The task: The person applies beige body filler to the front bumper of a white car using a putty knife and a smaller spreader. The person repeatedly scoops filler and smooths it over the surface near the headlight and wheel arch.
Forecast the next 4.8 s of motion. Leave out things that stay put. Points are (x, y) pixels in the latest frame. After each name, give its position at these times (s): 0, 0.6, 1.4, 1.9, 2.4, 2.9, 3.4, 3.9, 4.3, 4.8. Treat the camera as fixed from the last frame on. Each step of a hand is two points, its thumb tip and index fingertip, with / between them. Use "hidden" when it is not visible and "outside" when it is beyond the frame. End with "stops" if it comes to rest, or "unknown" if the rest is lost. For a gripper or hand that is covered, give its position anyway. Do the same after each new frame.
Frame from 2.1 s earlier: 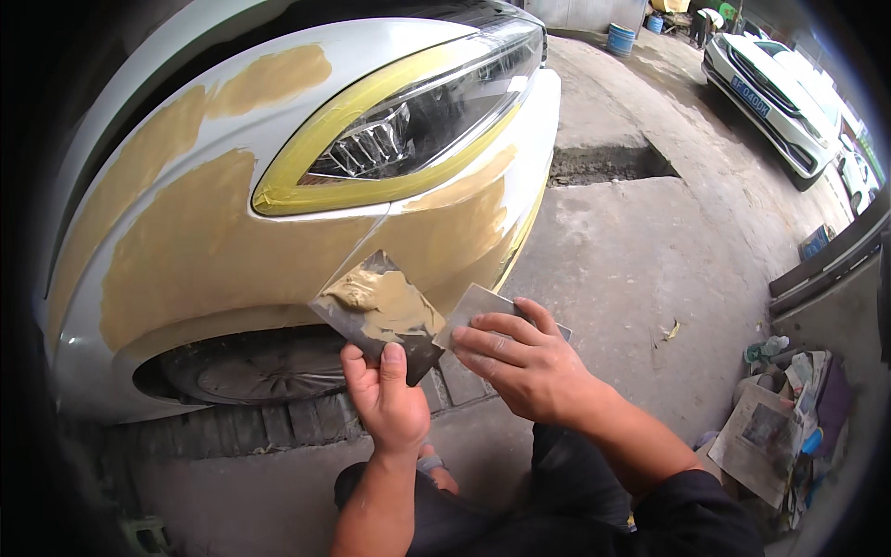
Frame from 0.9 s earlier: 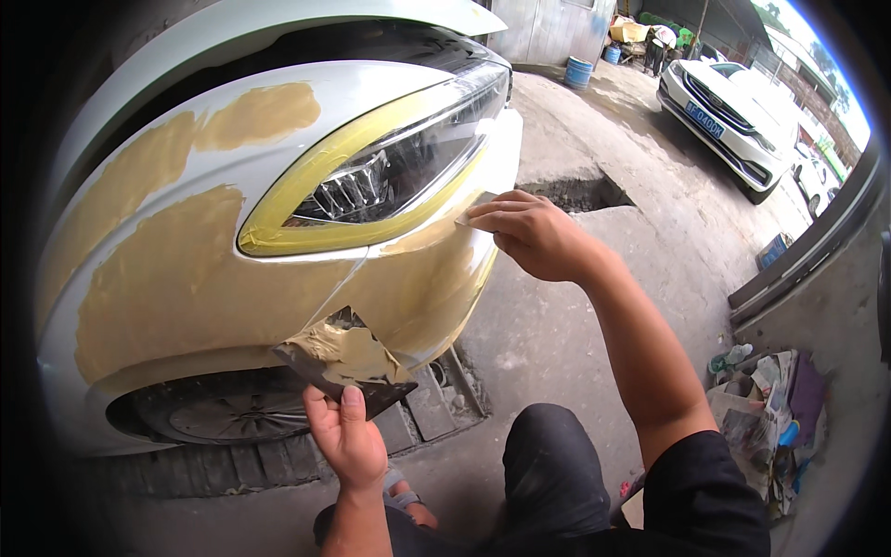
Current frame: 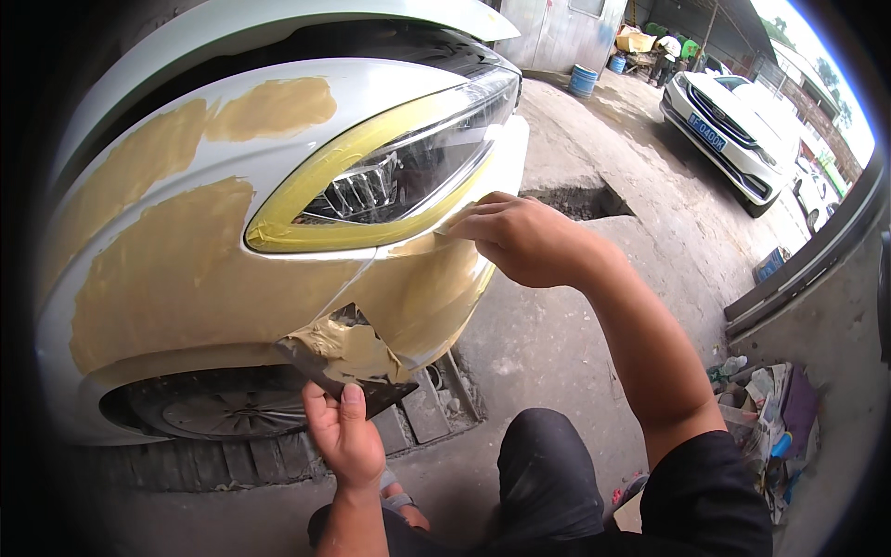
large dark putty knife with beige filler: (348, 359) (354, 357) (371, 354) (365, 353) (364, 355) (360, 359) (356, 359) (355, 359) (351, 359) (347, 357)
small metal spreader: (458, 221) (474, 210) (493, 197) (465, 215) (491, 199) (484, 206) (454, 237) (482, 219) (424, 251) (426, 255)
left hand: (349, 389)/(337, 363) (357, 389)/(345, 363) (375, 387)/(362, 357) (369, 384)/(357, 355) (369, 386)/(358, 358) (365, 391)/(351, 359) (359, 389)/(344, 354) (359, 390)/(345, 354) (353, 388)/(339, 354) (349, 385)/(335, 352)
right hand: (483, 237)/(449, 233) (500, 223)/(468, 219) (513, 214)/(491, 201) (489, 237)/(458, 231) (506, 214)/(483, 205) (500, 227)/(471, 219) (485, 248)/(466, 228) (491, 249)/(474, 227) (449, 296)/(433, 263) (460, 281)/(440, 252)

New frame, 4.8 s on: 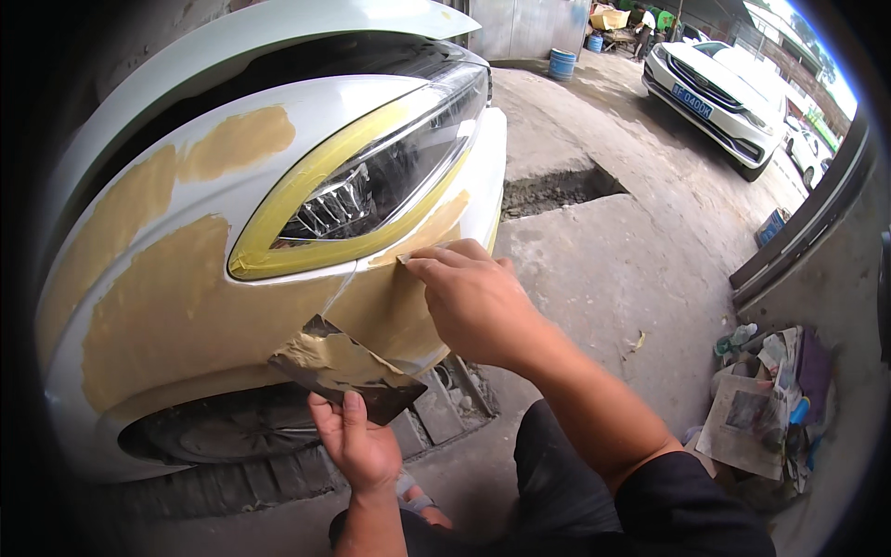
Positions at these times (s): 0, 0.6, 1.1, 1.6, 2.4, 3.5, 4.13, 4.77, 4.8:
large dark putty knife with beige filler: (344, 369) (339, 372) (344, 369) (345, 369) (378, 378) (357, 461) (191, 485) (97, 358) (99, 352)
small metal spreader: (408, 260) (405, 254) (409, 257) (460, 227) (466, 401) (400, 432) (429, 436) (382, 438) (382, 438)
left hand: (348, 396)/(332, 366) (342, 399)/(326, 369) (347, 395)/(332, 365) (350, 396)/(332, 364) (374, 401)/(361, 371) (385, 498)/(361, 481) (198, 514)/(172, 482) (96, 392)/(79, 360) (96, 387)/(80, 354)
right hand: (444, 282)/(422, 256) (446, 276)/(421, 250) (444, 287)/(423, 255) (466, 260)/(449, 235) (477, 408)/(454, 386) (439, 474)/(406, 462) (444, 445)/(420, 432) (384, 448)/(376, 420) (382, 445)/(377, 417)

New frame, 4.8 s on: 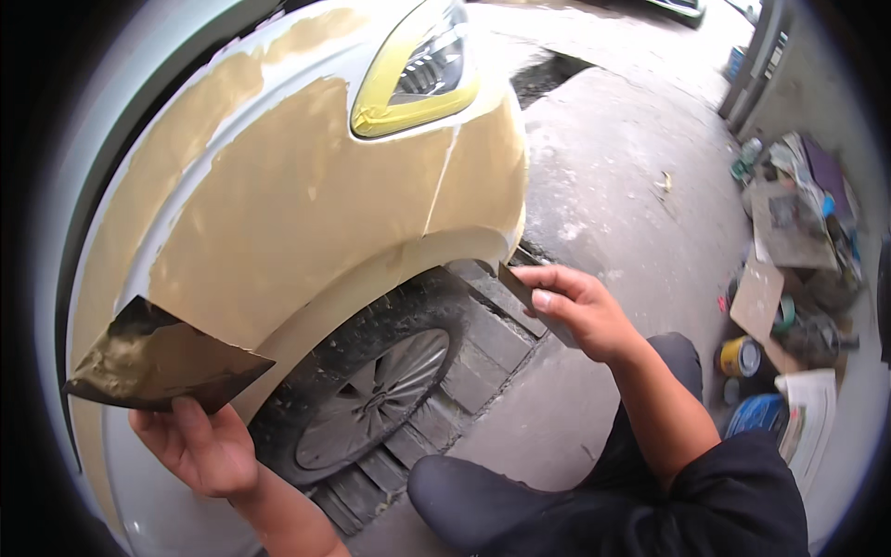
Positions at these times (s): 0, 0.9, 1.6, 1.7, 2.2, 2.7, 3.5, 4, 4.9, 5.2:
large dark putty knife with beige filler: (164, 362) (221, 177) (222, 151) stops
small metal spreader: (528, 297) (451, 249) (445, 249) (441, 244) (430, 271) (446, 242) (445, 257) (460, 247) (456, 242) (441, 266)
left hand: (174, 415)/(138, 378) (177, 227)/(194, 162) (175, 200)/(200, 132) (175, 202)/(201, 133) unknown
right hand: (534, 300)/(511, 281) (431, 293)/(438, 261) (425, 295)/(426, 263) (424, 293)/(424, 261) (414, 317)/(408, 287) (430, 291)/(428, 256) (431, 309)/(426, 277) (447, 288)/(451, 258) (441, 286)/(444, 254) (427, 307)/(427, 275)

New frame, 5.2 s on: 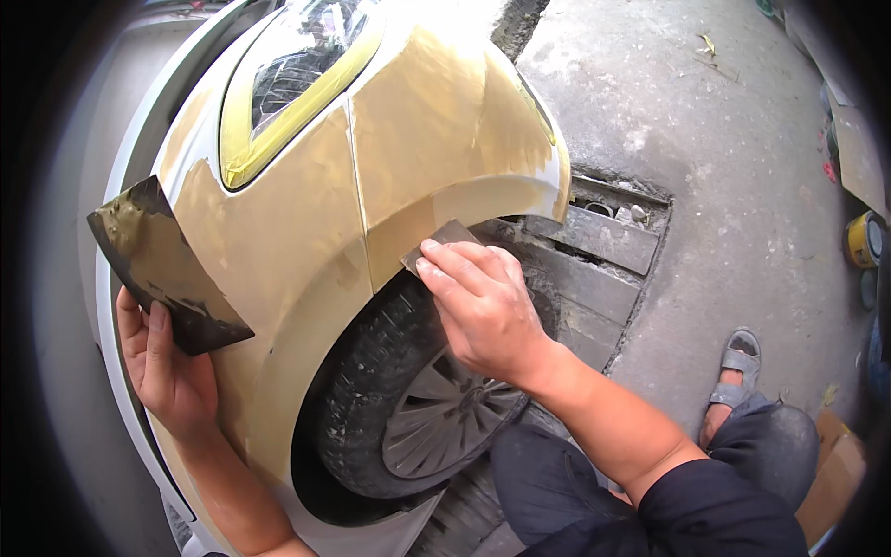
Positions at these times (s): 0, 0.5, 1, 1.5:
large dark putty knife with beige filler: (167, 267) (260, 283) (229, 276) (231, 275)
small metal spreader: (441, 246) (347, 317) (413, 232) (429, 204)
left hand: (155, 316)/(144, 264) (249, 336)/(237, 282) (213, 327)/(202, 272) (217, 329)/(204, 273)
right hand: (445, 299)/(425, 265) (384, 394)/(347, 361) (421, 293)/(396, 259) (434, 271)/(406, 240)

